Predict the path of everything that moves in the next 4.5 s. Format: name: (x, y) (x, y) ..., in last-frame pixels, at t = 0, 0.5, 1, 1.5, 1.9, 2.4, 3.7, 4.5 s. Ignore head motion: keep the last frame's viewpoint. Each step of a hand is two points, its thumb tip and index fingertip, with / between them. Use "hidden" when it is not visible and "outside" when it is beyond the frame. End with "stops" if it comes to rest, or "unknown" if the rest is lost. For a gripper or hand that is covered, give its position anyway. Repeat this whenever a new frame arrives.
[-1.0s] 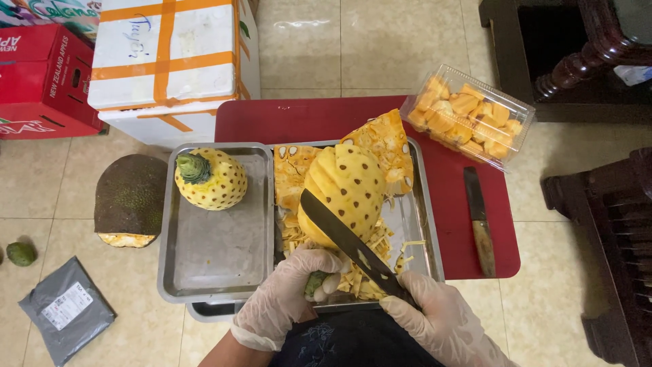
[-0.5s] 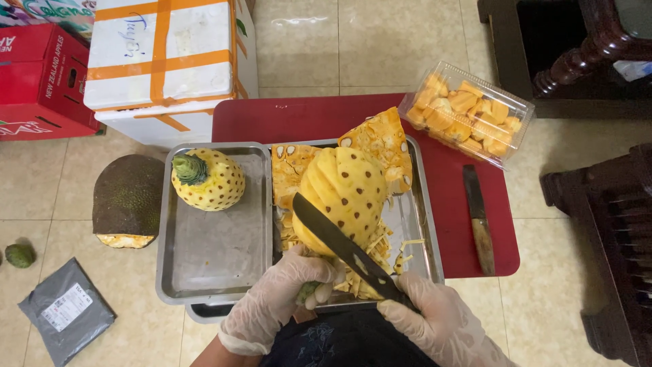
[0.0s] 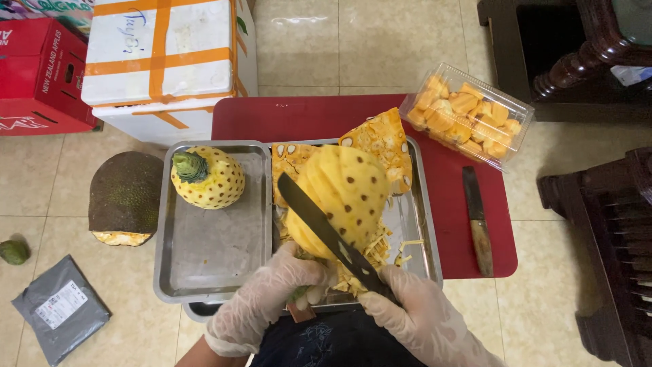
peeled pineapple with spiral grooves: (337, 202) (346, 193) (349, 198) (348, 201) (351, 208) (362, 210) (342, 202) (341, 197)
long slotted peeling knife: (344, 252) (355, 243) (388, 243) (382, 247) (377, 241) (381, 230) (366, 250) (407, 235)
left hand: (325, 276)/(326, 273) (346, 265)/(339, 270) (335, 266)/(345, 275) (336, 274)/(341, 278) (339, 281)/(338, 281) (351, 278)/(344, 269) (327, 277)/(333, 282) (335, 267)/(341, 272)
right hand: (367, 295)/(355, 272) (376, 287)/(377, 292) (416, 273)/(388, 320) (402, 274)/(383, 323) (394, 268)/(377, 313) (393, 256)/(377, 300) (388, 291)/(394, 305) (429, 261)/(403, 307)

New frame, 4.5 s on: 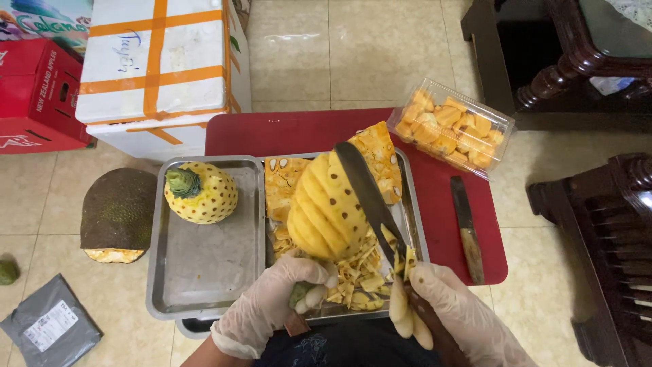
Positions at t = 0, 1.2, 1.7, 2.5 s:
peeled pineapple with spiral grooves: (329, 207) (344, 223) (349, 219) (335, 226)
long slotted peeling knife: (392, 243) (377, 251) (384, 238) (393, 219)
left hand: (325, 276)/(331, 281) (326, 297)/(333, 304) (340, 286)/(335, 280) (329, 295)/(328, 286)
right hand: (413, 266)/(390, 312) (396, 276)/(378, 323) (398, 257)/(381, 299) (377, 254)/(383, 252)

